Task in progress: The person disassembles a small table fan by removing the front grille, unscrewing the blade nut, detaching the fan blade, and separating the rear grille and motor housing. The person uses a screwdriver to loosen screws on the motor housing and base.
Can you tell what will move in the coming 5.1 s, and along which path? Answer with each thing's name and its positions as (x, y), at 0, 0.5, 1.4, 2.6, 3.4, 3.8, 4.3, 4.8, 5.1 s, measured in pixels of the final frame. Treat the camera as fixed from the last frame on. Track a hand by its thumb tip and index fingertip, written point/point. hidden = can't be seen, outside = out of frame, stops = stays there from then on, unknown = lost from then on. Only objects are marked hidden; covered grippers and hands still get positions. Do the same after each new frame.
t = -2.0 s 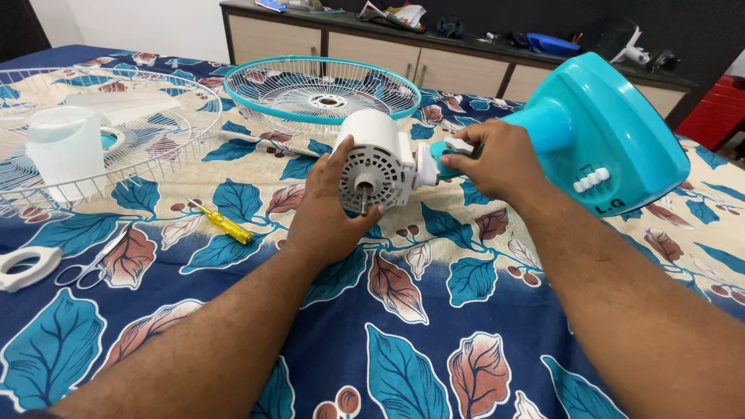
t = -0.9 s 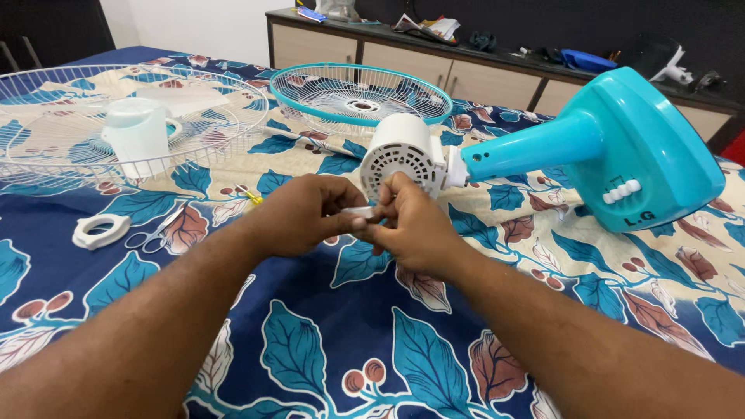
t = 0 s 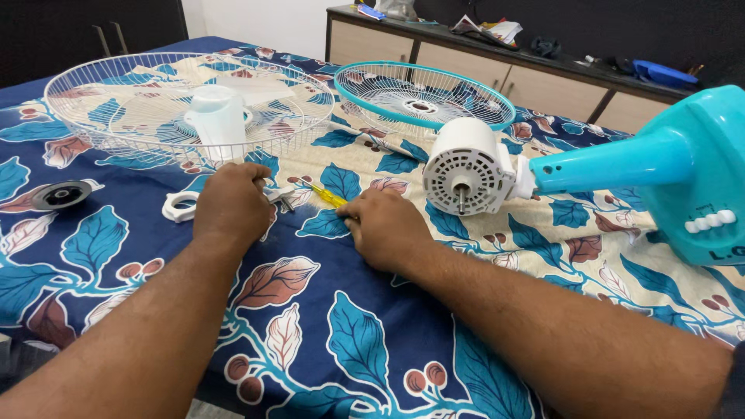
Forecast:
teal fan stand with black-bottomed base: (681, 169) (681, 169) (681, 169) (713, 176) (715, 182) (715, 182) (719, 178) stops
white fan motor housing: (468, 169) (468, 169) (468, 169) (477, 158) (450, 172) stops
yellow screwdriver: (329, 198) (360, 202) outside outside (588, 127) (585, 122) (560, 124) (570, 121) (567, 124)
left hand: (262, 183)/(268, 173) (276, 187)/(268, 177) (480, 191)/(470, 137) (494, 170)/(473, 128) (512, 164)/(523, 174) (515, 164)/(530, 174) stops
right hand: (345, 225)/(341, 214) (348, 211)/(350, 197) outside outside (581, 119)/(612, 95) (576, 117)/(599, 87) (547, 109)/(547, 94) (570, 101)/(572, 82) (571, 110)/(580, 96)

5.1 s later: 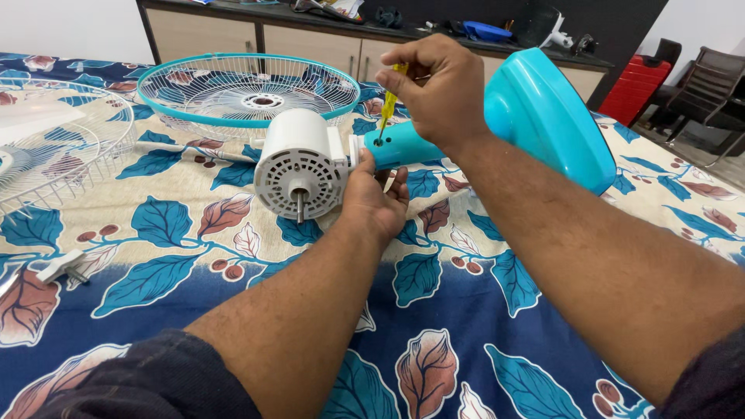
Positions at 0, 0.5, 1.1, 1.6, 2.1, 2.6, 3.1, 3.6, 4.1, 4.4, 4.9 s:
right hand: (388, 82)/(393, 65) (383, 71)/(391, 48) (388, 75)/(393, 34) (382, 74)/(384, 55) (393, 75)/(405, 57) (393, 79)/(402, 46) (387, 84)/(396, 58) (390, 80)/(393, 57) (396, 69)/(395, 49) (401, 75)/(393, 44) (394, 89)/(401, 64)

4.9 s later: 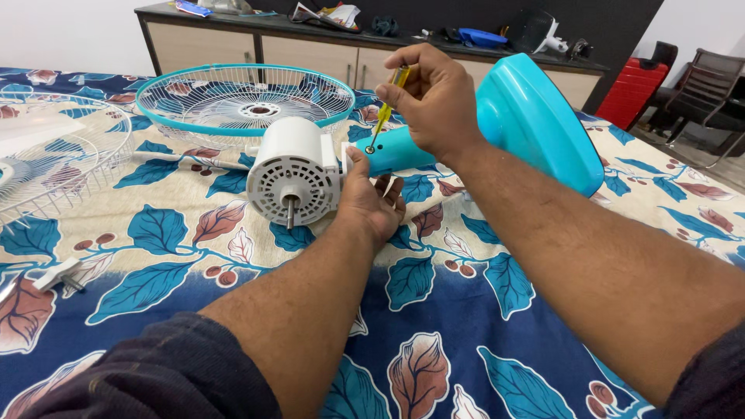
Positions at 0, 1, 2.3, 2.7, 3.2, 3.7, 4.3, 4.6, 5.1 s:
yellow screwdriver: (389, 104) (386, 105) hidden hidden hidden hidden hidden hidden (149, 303)
long brass screw: (370, 149) (370, 149) (372, 149) (370, 149) (419, 147) (424, 209) (402, 208) (313, 262) (171, 340)
left hand: (351, 145)/(375, 159) (354, 145)/(379, 157) (353, 149)/(378, 154) (351, 152)/(380, 158) (414, 214)/(393, 189) (377, 229)/(379, 222) (369, 232)/(374, 225) (294, 239)/(304, 232) (83, 289)/(83, 265)
right hand: (386, 97)/(393, 72) (384, 91)/(384, 69) (378, 160)/(378, 145) (374, 159)/(377, 150) (433, 131)/(427, 138) (414, 214)/(421, 211) (387, 220)/(398, 219) (308, 251)/(319, 259) (153, 325)/(177, 321)

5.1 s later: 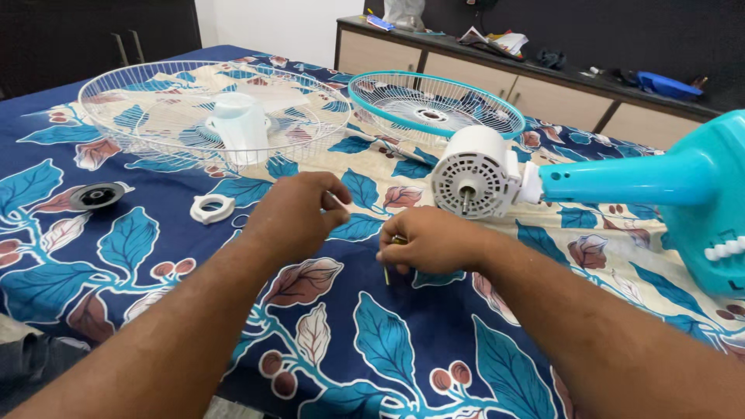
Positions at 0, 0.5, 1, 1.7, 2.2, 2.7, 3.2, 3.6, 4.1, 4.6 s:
teal fan stand with black-bottomed base: (693, 192) (693, 192) (693, 192) (693, 192) (693, 192) (718, 194) (733, 207) (739, 218) (712, 215) (715, 212)
yellow screwdriver: (399, 240) (314, 209) (318, 219) (348, 244) stops
long brass screw: (387, 275) (292, 230) (285, 230) stops
left hand: (345, 219)/(345, 203) (264, 214)/(264, 201) (257, 207)/(260, 188) (301, 189)/(287, 167) (495, 196)/(474, 145) (467, 211)/(472, 148) (468, 209)/(471, 148) (474, 214)/(478, 151) (490, 219)/(487, 157) (494, 220)/(487, 155)
right hand: (379, 260)/(388, 263) (298, 218)/(303, 219) (305, 242)/(307, 216) (389, 258)/(391, 231) (619, 180)/(603, 213) (605, 169)/(587, 182) (626, 174)/(603, 189) (627, 179)/(608, 191) (600, 193)/(586, 204) (640, 206)/(669, 213)

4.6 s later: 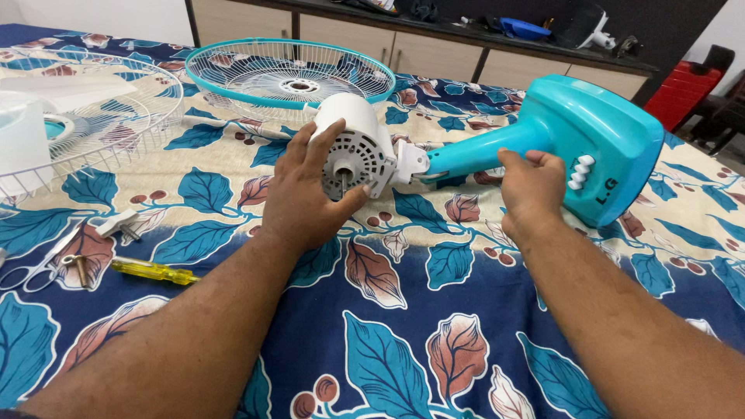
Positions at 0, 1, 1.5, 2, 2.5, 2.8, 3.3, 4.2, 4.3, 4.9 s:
teal fan stand with black-bottomed base: (565, 144) (569, 171) (575, 177) (581, 162) (635, 175) (654, 179) (647, 175) (637, 198) (641, 200) (581, 177)
white fan motor housing: (353, 147) (345, 147) (339, 147) (342, 144) (391, 118) (416, 120) (433, 113) (439, 134) stops
left hand: (362, 194)/(338, 123) (355, 183)/(291, 131) (345, 174)/(324, 179) (346, 167)/(358, 184) (382, 142)/(379, 157) (397, 131)/(400, 144) (406, 127)/(382, 113) (647, 270)/(581, 204) (661, 284)/(598, 205) (567, 155)/(531, 130)
right hand: (503, 151)/(528, 152) (573, 170)/(634, 174) (411, 220)/(433, 157) (405, 182)/(405, 140) (447, 157)/(463, 119) (462, 157)/(485, 128) (462, 161)/(495, 118) (708, 80)/(722, 81) (712, 98)/(716, 108) (674, 132)/(619, 153)

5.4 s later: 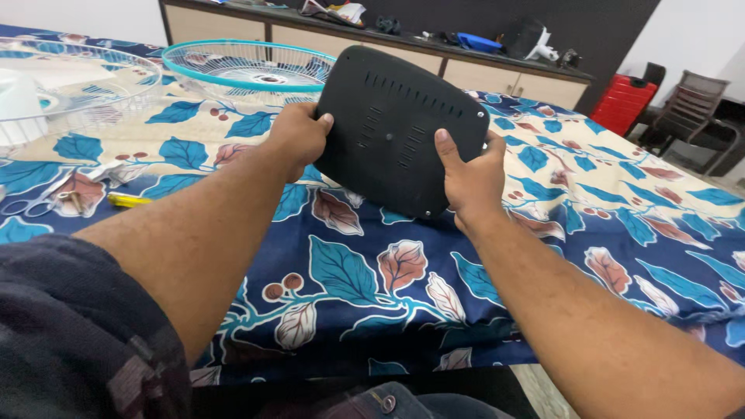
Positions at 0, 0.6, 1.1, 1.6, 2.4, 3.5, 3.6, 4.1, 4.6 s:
yellow screwdriver: (130, 201) hidden hidden (321, 163) (369, 188) (416, 221) (418, 220) (424, 217) (421, 222)
left hand: (333, 118)/(336, 117) (203, 186)/(185, 182) (201, 198)/(194, 180) (315, 173)/(320, 170) (354, 204)/(354, 195) (415, 232)/(395, 237) (417, 233)/(395, 231) (423, 227)/(402, 252) (423, 225)/(399, 238)
right hand: (441, 135)/(474, 134) (439, 169)/(463, 138) (455, 157)/(483, 142) (365, 208)/(374, 181) (481, 134)/(520, 124) (458, 163)/(448, 180) stops

